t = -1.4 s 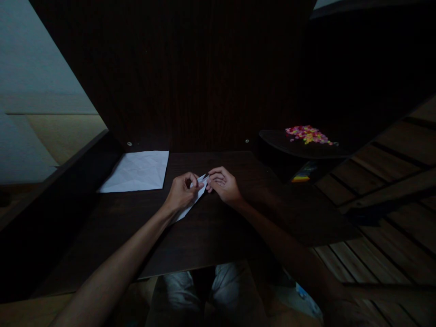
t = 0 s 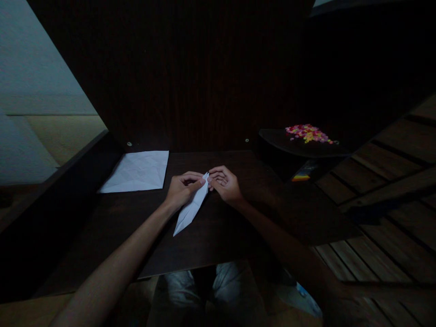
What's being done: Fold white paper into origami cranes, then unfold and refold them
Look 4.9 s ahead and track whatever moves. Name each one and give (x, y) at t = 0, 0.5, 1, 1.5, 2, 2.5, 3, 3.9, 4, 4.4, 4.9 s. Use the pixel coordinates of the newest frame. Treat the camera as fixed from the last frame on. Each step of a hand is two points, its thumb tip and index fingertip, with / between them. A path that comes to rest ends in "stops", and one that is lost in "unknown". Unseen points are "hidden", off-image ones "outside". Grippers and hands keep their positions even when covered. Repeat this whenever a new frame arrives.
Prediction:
folded white origami paper: (194, 204) (198, 200) (202, 201) (204, 203) (204, 203) (204, 203) (203, 204) (204, 206) (204, 206) (203, 204) (202, 203)
right hand: (207, 179)/(210, 174) (208, 177)/(208, 178) (206, 179)/(205, 181) (208, 182)/(208, 182) stops

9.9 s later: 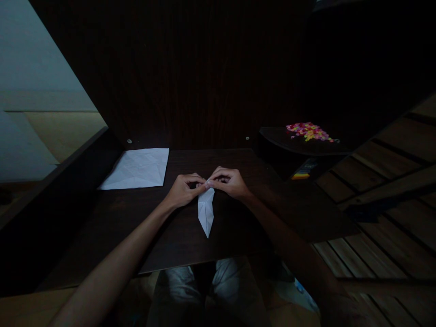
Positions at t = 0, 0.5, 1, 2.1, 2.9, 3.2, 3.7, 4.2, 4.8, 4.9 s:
folded white origami paper: (205, 206) (205, 204) (196, 206) (194, 208) (197, 209) (196, 204) (197, 206) stops

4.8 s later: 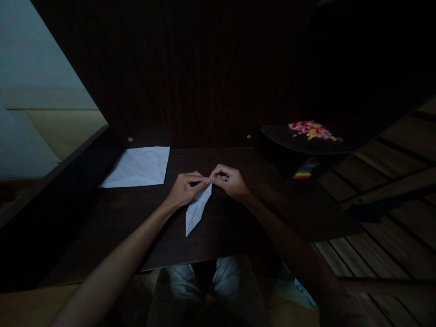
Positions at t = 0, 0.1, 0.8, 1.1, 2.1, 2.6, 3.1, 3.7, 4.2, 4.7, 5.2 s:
folded white origami paper: (198, 205) (200, 204) (200, 201) (201, 198) (204, 196) (206, 198) (205, 197) (202, 199) (204, 194) (200, 190) (207, 181)
left hand: (211, 182)/(214, 184) (211, 182)/(213, 183) (209, 178)/(210, 178) (208, 176)/(208, 176) (207, 177)/(206, 177) (206, 176)/(205, 177) (199, 169)/(204, 176) (204, 174)/(204, 178) (205, 176)/(204, 177) (197, 169)/(197, 170) (205, 172)/(202, 165)

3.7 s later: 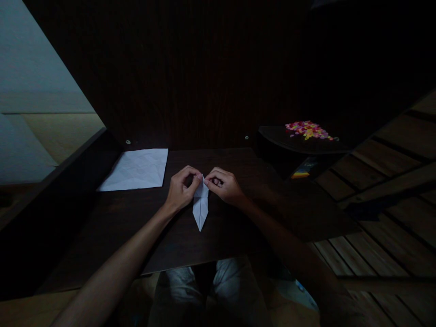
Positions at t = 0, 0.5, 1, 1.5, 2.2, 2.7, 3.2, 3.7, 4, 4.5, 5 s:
folded white origami paper: (201, 201) (202, 195) (199, 192) (206, 183) (203, 184) (207, 190) (207, 193) (207, 196) (209, 197) (213, 197) (215, 196)
left hand: (202, 176)/(202, 179) (203, 177)/(203, 178) (195, 171)/(196, 171) (203, 174)/(200, 167) (204, 175)/(200, 165) (205, 174)/(203, 179) (205, 176)/(202, 181) (204, 175)/(204, 178) (204, 175)/(204, 181) (204, 174)/(203, 185) (205, 176)/(205, 182)
right hand: (205, 182)/(205, 184) (208, 177)/(208, 180) (205, 180)/(205, 182) (210, 173)/(212, 174) (206, 176)/(210, 180) (207, 177)/(215, 183) (206, 181)/(213, 185) (205, 184)/(214, 187) (206, 182)/(215, 188) (208, 176)/(212, 185) (208, 175)/(211, 181)

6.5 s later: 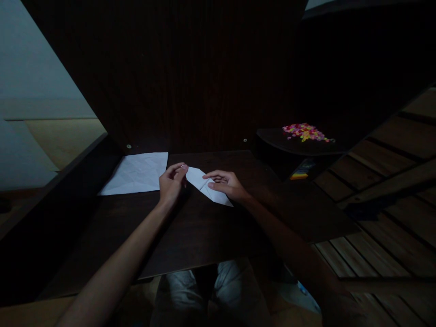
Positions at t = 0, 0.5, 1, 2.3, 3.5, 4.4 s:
folded white origami paper: (206, 186) (212, 178) (206, 175) (201, 173) (207, 181) (208, 189)
left hand: (188, 166)/(186, 166) (201, 181)/(204, 174) (206, 181)/(204, 174) (198, 174)/(193, 163) (208, 180)/(206, 186) (208, 183)/(210, 177)
right hand: (208, 186)/(204, 179) (221, 169)/(208, 172) (211, 174)/(209, 174) (210, 176)/(210, 170) (208, 179)/(208, 178) (209, 177)/(204, 178)

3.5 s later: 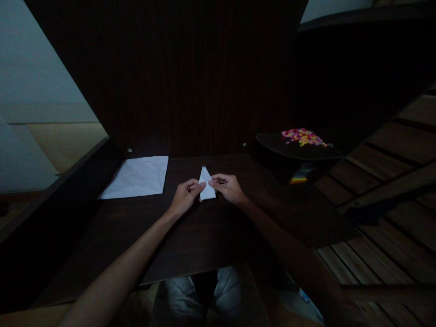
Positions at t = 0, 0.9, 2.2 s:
folded white origami paper: (206, 185) (208, 193) (211, 193)
left hand: (208, 184)/(205, 190) (207, 187)/(210, 181) (216, 194)/(214, 189)
right hand: (208, 184)/(208, 183) (208, 181)/(204, 182) (213, 176)/(212, 180)

